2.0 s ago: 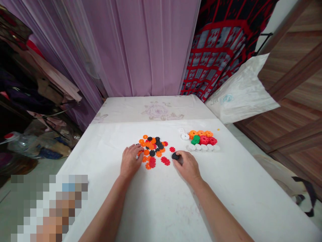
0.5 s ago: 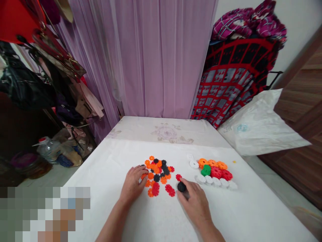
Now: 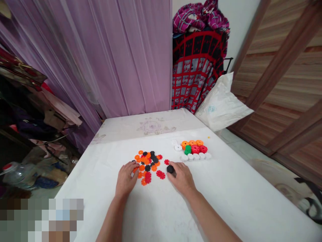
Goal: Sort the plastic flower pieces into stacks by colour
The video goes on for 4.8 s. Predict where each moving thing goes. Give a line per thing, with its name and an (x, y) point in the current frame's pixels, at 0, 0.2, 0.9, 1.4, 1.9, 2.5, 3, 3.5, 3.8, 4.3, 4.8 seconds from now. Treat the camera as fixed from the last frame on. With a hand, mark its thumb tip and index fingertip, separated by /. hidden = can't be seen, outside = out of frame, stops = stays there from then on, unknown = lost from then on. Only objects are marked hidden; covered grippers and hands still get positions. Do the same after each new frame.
stack of black flower pieces: (171, 169) (171, 168) (171, 169) (171, 169) (172, 169) (178, 169) (193, 166) (208, 164) (212, 163) stops
right hand: (171, 172)/(168, 164) (171, 171)/(168, 163) (171, 172)/(169, 164) (172, 172)/(169, 164) (171, 172)/(169, 164) (177, 170)/(176, 163) (191, 168)/(194, 162) (206, 166)/(210, 162) (210, 165)/(214, 162) (211, 164)/(215, 160) (219, 171)/(218, 165)

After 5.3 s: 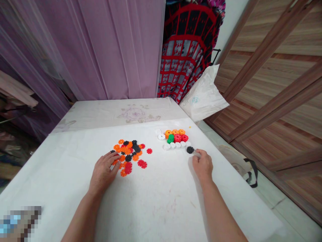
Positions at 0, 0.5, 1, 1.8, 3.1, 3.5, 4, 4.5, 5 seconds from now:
left hand: (118, 162)/(120, 157) (118, 162)/(120, 157) (118, 161)/(120, 157) (118, 161)/(121, 157) (118, 161)/(122, 156) (128, 163)/(132, 159) (128, 162)/(130, 159) (129, 162)/(129, 158) (123, 159)/(125, 156)
right hand: (195, 156)/(195, 151) (188, 150)/(192, 148) (189, 152)/(192, 150) (190, 151)/(193, 148) (148, 151)/(143, 151) (141, 151)/(136, 151) (142, 153)/(139, 153) (138, 154)/(137, 154) (143, 151)/(141, 150)

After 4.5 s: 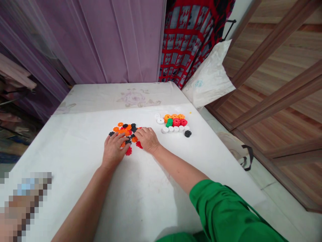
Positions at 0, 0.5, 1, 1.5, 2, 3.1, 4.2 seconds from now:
black flower piece: hidden hidden (139, 133) (145, 129) (151, 129) (147, 137) hidden
left hand: (128, 143)/(128, 140) (122, 140)/(124, 138) (124, 142)/(127, 139) (117, 139)/(118, 137) (125, 137)/(128, 137) (107, 135)/(109, 132) (111, 137)/(115, 135)
right hand: (137, 136)/(136, 136) (141, 134)/(139, 133) (138, 135)/(137, 133) (144, 132)/(147, 129) (148, 131)/(154, 128) (148, 139)/(149, 130) (134, 143)/(129, 140)

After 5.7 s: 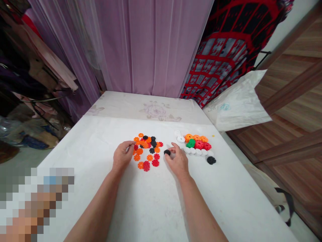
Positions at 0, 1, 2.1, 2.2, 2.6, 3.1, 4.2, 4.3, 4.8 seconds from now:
black flower piece: (152, 151) (152, 150) (168, 150) (168, 151) (167, 152) (167, 153) (167, 153) (167, 153) hidden
right hand: (168, 154)/(170, 144) (154, 153)/(151, 146) (169, 152)/(171, 141) (168, 153)/(170, 142) (167, 155)/(168, 143) (164, 151)/(164, 139) (171, 153)/(173, 141) (171, 154)/(172, 142) (169, 155)/(169, 143)

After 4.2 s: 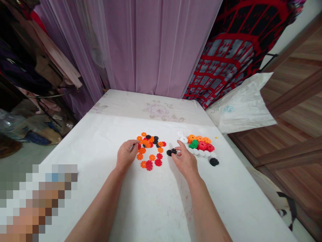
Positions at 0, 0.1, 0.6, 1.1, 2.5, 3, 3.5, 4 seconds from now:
black flower piece: hidden hidden (158, 145) (158, 145) (165, 142) (171, 151) hidden hidden
orange flower piece: (160, 144) (160, 144) (160, 144) hidden (168, 143) stops
left hand: (136, 145)/(139, 144) (136, 145)/(139, 144) (136, 145)/(139, 144) (136, 145)/(139, 143) (136, 145)/(139, 143) (136, 145)/(139, 144) (135, 144)/(139, 143) (146, 152)/(149, 146)
right hand: (174, 154)/(176, 142) (173, 154)/(175, 142) (172, 155)/(172, 143) (164, 146)/(158, 137) (166, 145)/(169, 133) (172, 153)/(172, 141) (160, 142)/(156, 131) (159, 145)/(153, 134)

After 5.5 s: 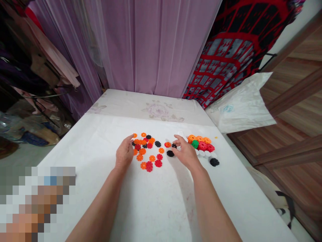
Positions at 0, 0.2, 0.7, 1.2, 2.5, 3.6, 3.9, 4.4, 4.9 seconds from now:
black flower piece: (174, 146) (173, 152) (171, 153) hidden hidden hidden hidden hidden hidden
black flower piece: (158, 144) (158, 144) (158, 144) (157, 143) (171, 153) hidden hidden hidden hidden
black flower piece: hidden hidden hidden hidden (157, 144) (163, 141) (173, 151) (172, 153) (172, 153)
left hand: (130, 143)/(133, 135) (131, 142)/(134, 136) (133, 144)/(137, 137) (136, 146)/(140, 142) (136, 146)/(140, 143) (135, 145)/(139, 142) stops
right hand: (173, 148)/(172, 136) (174, 154)/(172, 142) (171, 153)/(169, 142) (158, 146)/(159, 137) (175, 153)/(176, 141) (163, 144)/(165, 131) (174, 152)/(178, 138) (170, 145)/(169, 133) (150, 139)/(149, 130)

